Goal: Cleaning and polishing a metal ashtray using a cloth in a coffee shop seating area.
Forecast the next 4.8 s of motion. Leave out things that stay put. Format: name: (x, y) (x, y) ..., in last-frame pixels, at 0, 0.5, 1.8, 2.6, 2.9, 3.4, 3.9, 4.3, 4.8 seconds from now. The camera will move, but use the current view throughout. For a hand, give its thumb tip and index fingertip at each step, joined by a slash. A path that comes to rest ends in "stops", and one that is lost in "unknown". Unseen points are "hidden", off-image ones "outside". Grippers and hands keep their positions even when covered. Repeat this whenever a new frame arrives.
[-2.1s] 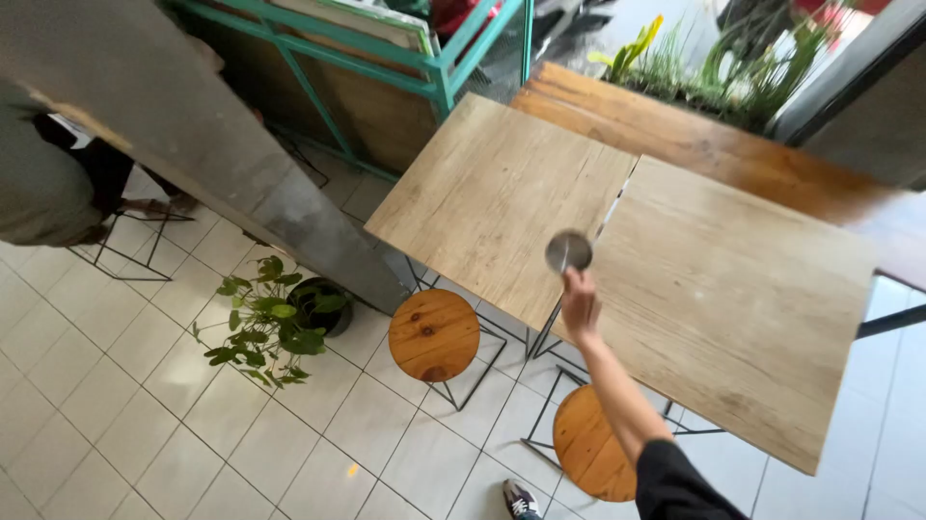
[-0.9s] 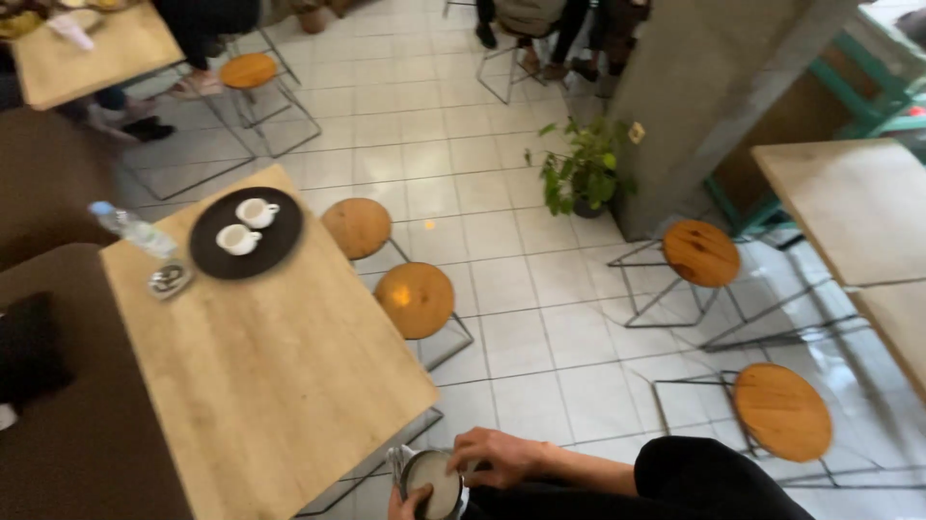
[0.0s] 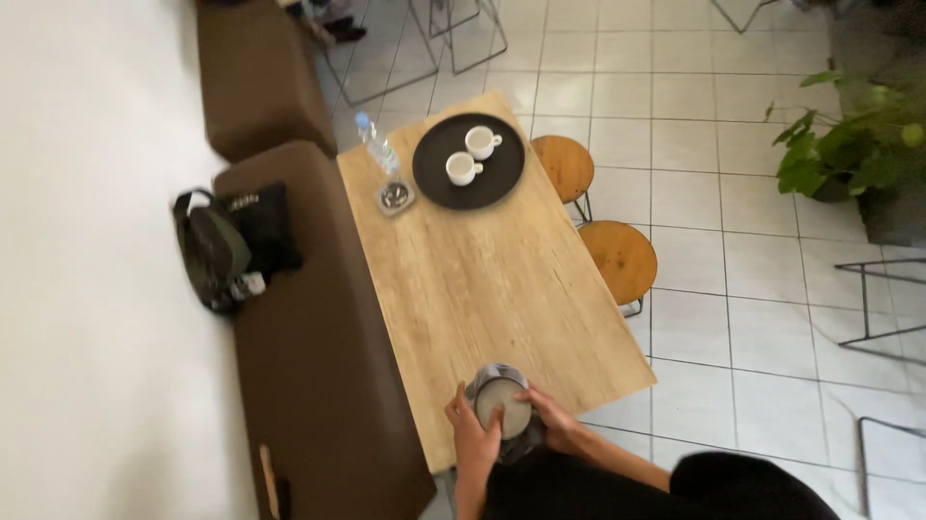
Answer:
round metal ashtray: (502, 406) (497, 424) hidden (553, 383) (531, 406) (497, 440) (468, 485) (470, 485) (486, 478)
gray cloth: (518, 433) (502, 391) (539, 417) (589, 401) (559, 375) (525, 421) (503, 485) (519, 484) (508, 500)
left hand: (502, 408)/(463, 385) (539, 427)/(475, 403) (555, 426)/(538, 418) (569, 381)/(546, 377) (581, 385)/(560, 362) (469, 416)/(483, 398) (450, 479)/(449, 438) (437, 472)/(461, 421) (483, 464)/(496, 418)
right hand: (519, 399)/(503, 385) (522, 408)/(507, 401) (534, 459)/(535, 436) (574, 438)/(577, 423) (551, 426)/(555, 404) (517, 468)/(519, 441) outside/(497, 483) (496, 506)/(517, 474) outside/(511, 501)

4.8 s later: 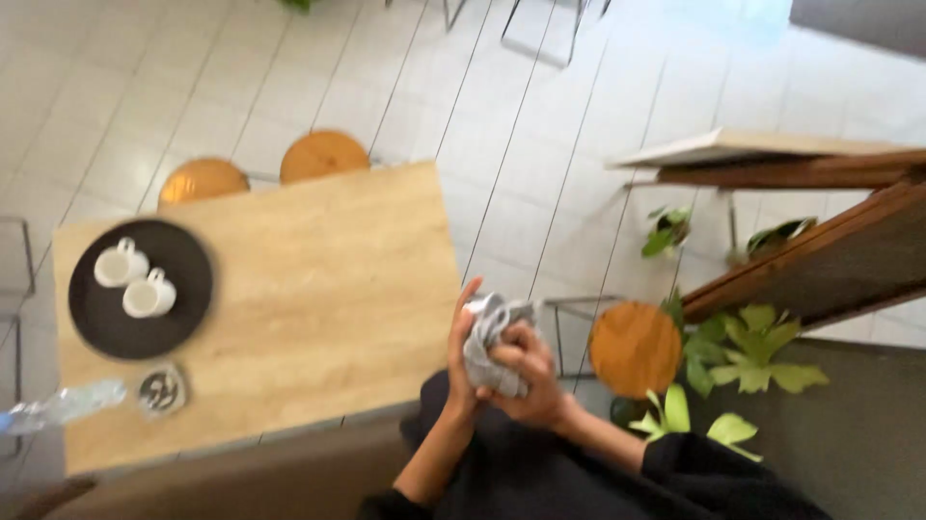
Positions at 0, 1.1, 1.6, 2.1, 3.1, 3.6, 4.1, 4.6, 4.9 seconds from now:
round metal ashtray: (476, 335) (491, 336) (491, 338) hidden hidden (439, 284) (459, 303) (462, 313) (464, 321)
gray cloth: (498, 344) (519, 310) (515, 305) (504, 321) (490, 334) (469, 317) (481, 310) (496, 322) (494, 330)
left hand: (472, 320)/(480, 284) (486, 332)/(490, 296) (480, 327)/(490, 295) (470, 323)/(489, 300) (452, 307)/(475, 283) (414, 277)/(426, 254) (439, 285)/(447, 260) (458, 307)/(451, 278) (464, 316)/(454, 284)
right hand: (485, 374)/(501, 344) (506, 330)/(505, 305) (502, 333)/(506, 308) (491, 352)/(492, 328) (473, 361)/(477, 337) (452, 340)/(458, 310) (471, 322)/(476, 296) (480, 333)/(486, 303) (484, 355)/(494, 317)

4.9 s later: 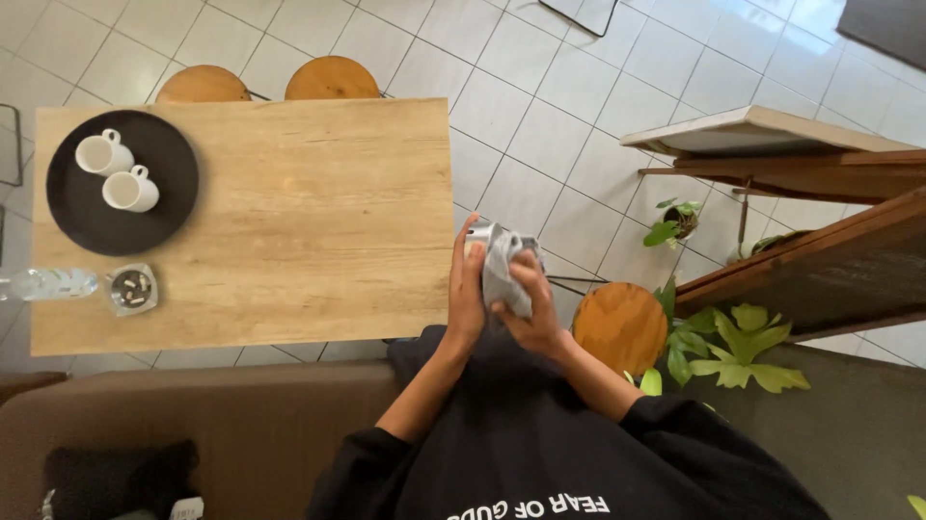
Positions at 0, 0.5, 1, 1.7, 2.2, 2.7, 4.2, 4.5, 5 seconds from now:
round metal ashtray: (480, 253) (483, 267) (486, 285) (484, 266) (488, 268) (483, 263) (459, 247) (476, 278) hidden
gray cloth: (508, 270) (516, 286) (524, 281) (516, 274) (521, 287) (518, 283) (491, 269) (494, 251) (491, 249)
left hand: (482, 247)/(475, 215) (457, 256)/(469, 224) (469, 268)/(489, 235) (470, 255)/(495, 225) (464, 256)/(499, 224) (454, 253)/(492, 219) (454, 249)/(471, 223) (463, 254)/(482, 228) (454, 247)/(476, 220)
right hand: (493, 293)/(510, 257) (487, 312)/(500, 283) (501, 306)/(515, 281) (490, 303)/(510, 280) (497, 314)/(506, 301) (499, 323)/(502, 301) (473, 297)/(478, 267) (474, 267)/(480, 243) (471, 272)/(474, 251)

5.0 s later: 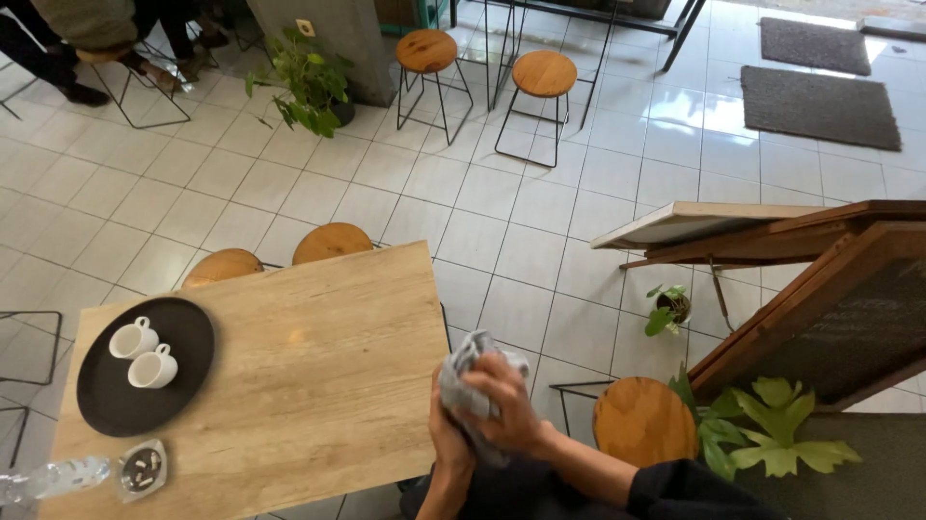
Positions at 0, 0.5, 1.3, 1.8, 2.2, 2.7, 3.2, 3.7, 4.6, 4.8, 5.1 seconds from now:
round metal ashtray: hidden hidden (466, 386) (463, 382) (472, 382) (478, 371) (476, 386) (469, 386) (482, 371) stops
gray cloth: (473, 380) (475, 383) (495, 372) (489, 367) (498, 363) (507, 357) (505, 369) (499, 401) (507, 393) (519, 377) (509, 399)
left hand: (442, 383)/(460, 355) (441, 381)/(456, 354) (458, 376)/(468, 347) (452, 374)/(457, 351) (459, 374)/(485, 378) (473, 378)/(493, 366) (470, 393)/(479, 373) (470, 399)/(461, 364) (474, 394)/(491, 389) (480, 396)/(494, 397) (473, 391)/(486, 399)
right hand: (458, 405)/(458, 384) (460, 411)/(461, 384) (481, 377)/(483, 358) (476, 376)/(480, 355) (478, 376)/(483, 353) (490, 370)/(493, 348) (487, 381)/(492, 360) (484, 422)/(494, 393) (488, 422)/(503, 389) (500, 395)/(513, 370) (488, 426)/(502, 394)

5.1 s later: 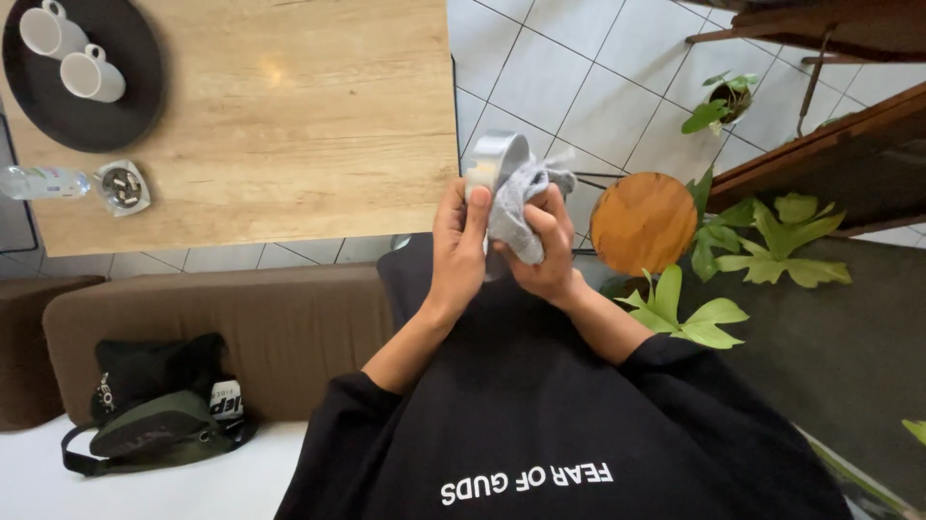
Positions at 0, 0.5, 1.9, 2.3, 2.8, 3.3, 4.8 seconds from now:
round metal ashtray: (496, 170) (496, 170) (472, 195) (454, 193) (442, 190) (437, 170) (470, 153)
gray cloth: (524, 205) (531, 199) (513, 201) (495, 205) (487, 212) (486, 190) (511, 133)
left hand: (485, 189)/(499, 202) (490, 191)/(502, 192) (470, 221)/(473, 202) (458, 224)/(464, 208) (441, 223)/(444, 203) (437, 208)/(442, 209) (474, 197)/(475, 196)
right hand: (493, 231)/(517, 199) (503, 216)/(524, 184) (493, 224)/(506, 185) (472, 245)/(490, 207) (467, 244)/(483, 208) (464, 218)/(480, 182) (498, 170)/(511, 132)

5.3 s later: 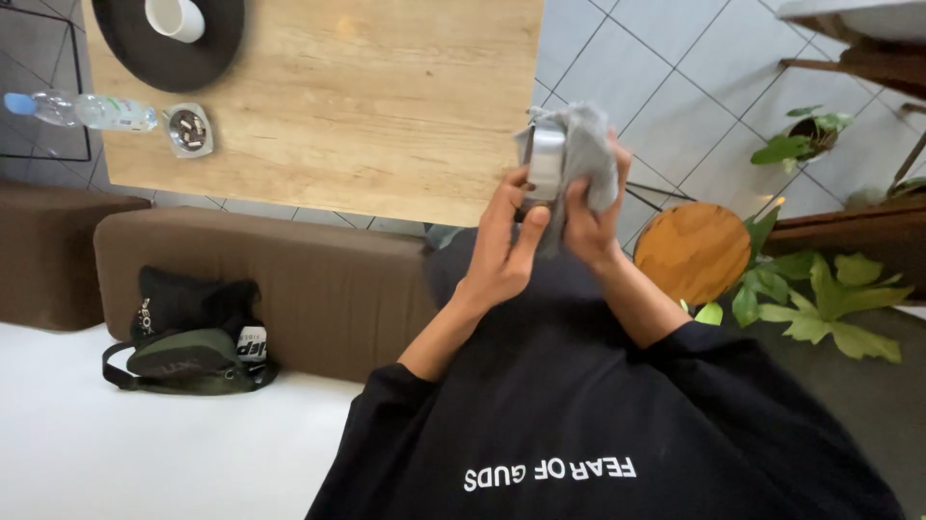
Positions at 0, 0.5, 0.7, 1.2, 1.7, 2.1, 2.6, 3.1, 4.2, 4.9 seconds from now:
round metal ashtray: (544, 163) (540, 169) (541, 170) (538, 166) (549, 167) (542, 168) (532, 167) (510, 173) (494, 206) (493, 217)
gray cloth: (586, 156) (579, 169) (574, 202) (580, 174) (593, 162) (583, 174) (579, 153) (560, 147) (518, 188) (511, 194)
left hand: (540, 210)/(539, 217) (539, 213)/(536, 224) (538, 210)/(539, 221) (539, 208)/(548, 200) (544, 211)/(547, 215) (539, 209)/(545, 210) (530, 211)/(533, 192) (511, 213)/(523, 209) (504, 222)/(514, 196) (499, 229)/(512, 218)
right hand: (568, 195)/(586, 158) (559, 206)/(574, 163) (546, 221)/(569, 180) (550, 195)/(569, 160) (562, 198)/(580, 157) (553, 204)/(575, 162) (557, 183)/(573, 145) (543, 185)/(553, 140) (523, 241)/(510, 186) (520, 221)/(501, 170)

